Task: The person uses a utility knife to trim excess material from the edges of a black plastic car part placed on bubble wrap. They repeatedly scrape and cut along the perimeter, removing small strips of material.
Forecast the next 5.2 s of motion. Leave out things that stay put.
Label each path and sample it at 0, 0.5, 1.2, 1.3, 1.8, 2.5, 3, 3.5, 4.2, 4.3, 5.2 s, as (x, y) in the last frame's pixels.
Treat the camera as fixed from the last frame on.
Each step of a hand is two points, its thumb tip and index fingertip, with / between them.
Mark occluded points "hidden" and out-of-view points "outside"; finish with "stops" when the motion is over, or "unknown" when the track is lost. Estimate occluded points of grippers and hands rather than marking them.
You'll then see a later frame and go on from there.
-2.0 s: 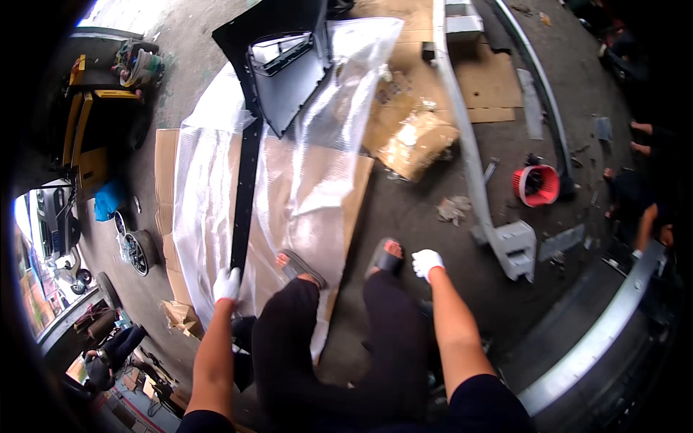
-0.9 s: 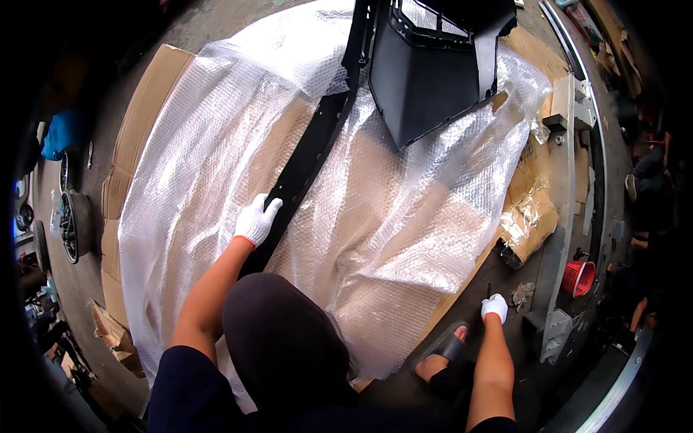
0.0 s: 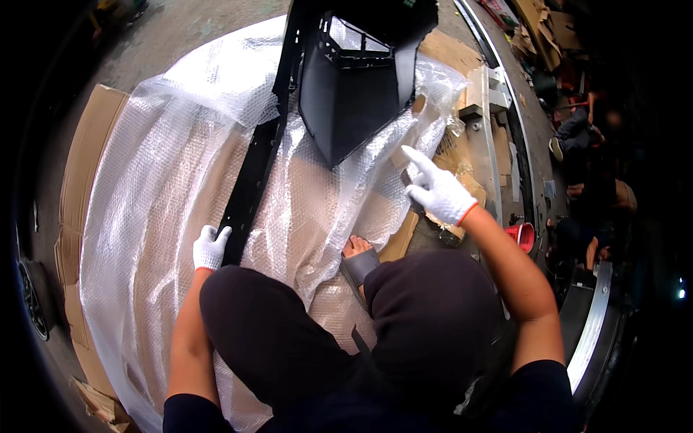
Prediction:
black plastic car bumper: (344, 103) (342, 115) (347, 112) (347, 112) (343, 113) (340, 116) (341, 116) (340, 117) (339, 120) stops
metal utility knife blade: (406, 179) (365, 187) (341, 169) (343, 164) (344, 159) (344, 170) (342, 171) (345, 174) (373, 167) (350, 178) (343, 169)
left hand: (228, 230)/(215, 239) (228, 254)/(211, 256) (312, 167)/(294, 166) (320, 153)/(317, 160) (339, 164)/(340, 169) (335, 170)/(336, 176) (336, 171)/(336, 178) (336, 174)/(335, 180) stops
right hand: (413, 190)/(407, 148) (362, 186)/(362, 186) (349, 174)/(350, 172) (349, 168)/(353, 168) (349, 167)/(351, 176) (351, 179)/(351, 190) (351, 178)/(347, 191) (354, 180)/(349, 190) (380, 175)/(374, 180) (361, 186)/(356, 192) (354, 175)/(351, 187)

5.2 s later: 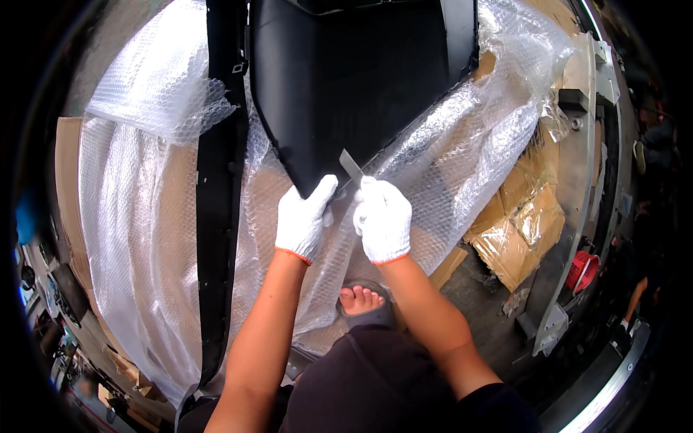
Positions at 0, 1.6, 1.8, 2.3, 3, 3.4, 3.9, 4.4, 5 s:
black plastic car bumper: (338, 82) (333, 84) (336, 79) (257, 52) (250, 54) (327, 93) (337, 110) (335, 97) (336, 120)
metal utility knife blade: (351, 167) (350, 175) (392, 173) (497, 224) (255, 194) (376, 200) (371, 200) (379, 210) (376, 210)
left hand: (331, 178)/(332, 184) (320, 181)/(323, 191) (315, 185)/(317, 192) (214, 225)/(221, 249) (239, 205)/(253, 232) (306, 214)/(317, 235) (334, 193)/(333, 173) (372, 185)/(368, 175) (293, 175)/(272, 180)
right hand: (368, 177)/(360, 199) (359, 197)/(351, 204) (398, 199)/(396, 181) (529, 262)/(521, 212) (286, 230)/(298, 175) (391, 224)/(392, 207) (390, 219)/(392, 207) (388, 224)/(392, 213) (393, 234)/(396, 218)

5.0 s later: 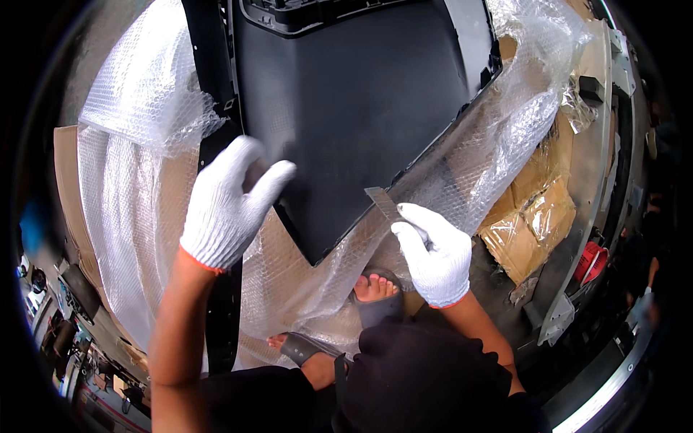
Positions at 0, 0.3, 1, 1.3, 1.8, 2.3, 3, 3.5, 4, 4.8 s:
black plastic car bumper: (338, 108) (339, 82) (337, 112) (341, 111) (327, 104) stops
metal utility knife blade: (383, 204) (386, 207) (379, 195) (382, 204) (375, 184) (353, 205) (331, 200) (339, 195) (342, 202) (346, 202)
left hand: (293, 170)/(271, 176) (373, 185)/(375, 174) (288, 244)/(330, 240) (284, 240)/(325, 240) (292, 230)/(316, 225) (282, 228)/(288, 214) (330, 210)/(322, 199) (329, 206)/(324, 199) (319, 201)/(317, 194) (317, 202)/(316, 194)
right hand: (401, 229)/(404, 211) (398, 226)/(400, 211) (390, 221)/(394, 203) (392, 228)/(397, 210) (387, 207)/(388, 191) (377, 236)/(370, 220) (348, 241)/(350, 243) (348, 224)/(348, 233) (354, 243)/(347, 225) (362, 218)/(362, 235)

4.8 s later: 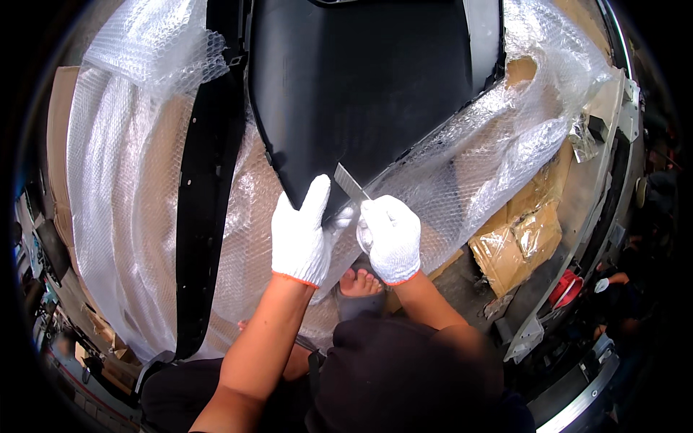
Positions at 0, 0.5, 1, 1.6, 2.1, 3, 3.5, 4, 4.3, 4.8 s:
black plastic car bumper: (346, 81) (344, 82) (341, 81) (344, 82) (343, 82) (344, 65) (350, 40) (353, 39) (367, 47) (204, 289)
metal utility knife blade: (351, 185) (346, 186) (371, 159) (361, 204) (366, 198) (368, 195) (380, 181) (359, 184) (356, 188) hidden
left hand: (323, 179)/(320, 172) (320, 181)/(317, 175) (317, 180)/(314, 172) (314, 179)/(313, 174) (315, 179)/(312, 173) (318, 177)/(327, 177) (310, 160)/(316, 156) (316, 162)/(318, 156) (318, 165)/(321, 163) (343, 180)/(336, 172)
right hand: (366, 204)/(362, 223) (358, 215)/(357, 225) (381, 187)/(377, 211) (370, 235)/(367, 235) (377, 221)/(376, 230) (374, 224)/(369, 214) (390, 205)/(381, 206) (367, 205)/(360, 208) (363, 202)/(357, 206) (406, 192)/(405, 178)

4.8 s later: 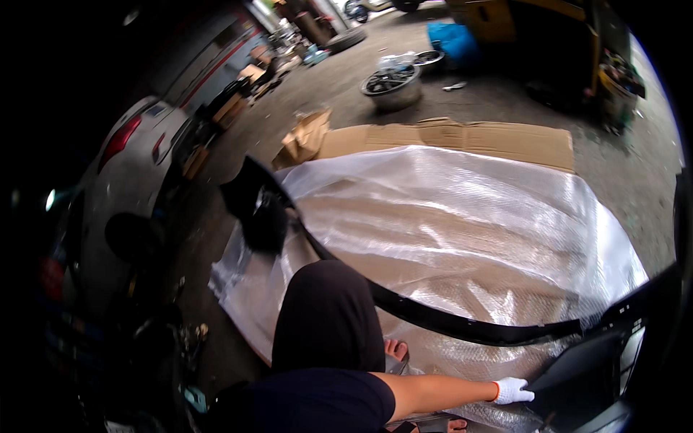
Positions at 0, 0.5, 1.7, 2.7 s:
black plastic car bumper: (563, 373) (369, 295) (363, 288) (363, 288)
left hand: (531, 396)/(521, 390) (531, 389)/(524, 376) (514, 370)/(505, 353) (485, 360)/(480, 341)

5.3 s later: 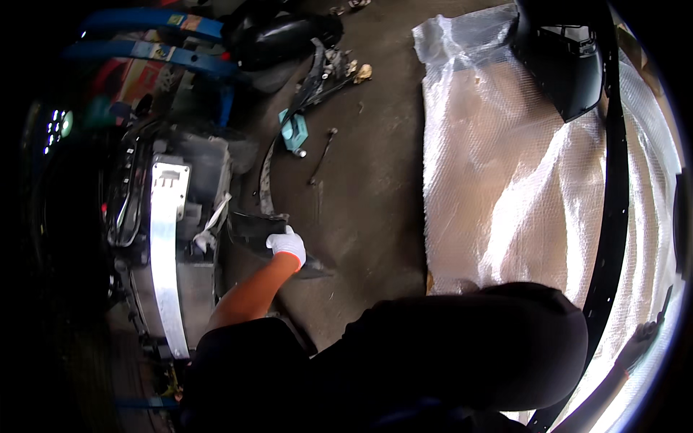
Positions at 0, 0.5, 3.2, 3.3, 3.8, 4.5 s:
black plastic car bumper: (612, 249) (612, 249) outside outside outside outside
curved black plastic panel piece: (271, 244) (250, 302) hidden hidden hidden hidden
left hand: (299, 247)/(295, 239) (300, 316)/(278, 301) (565, 399)/(572, 397) (552, 425)/(557, 428) outside outside
right hand: (657, 329)/(661, 317) (641, 315)/(638, 306) outside outside outside outside

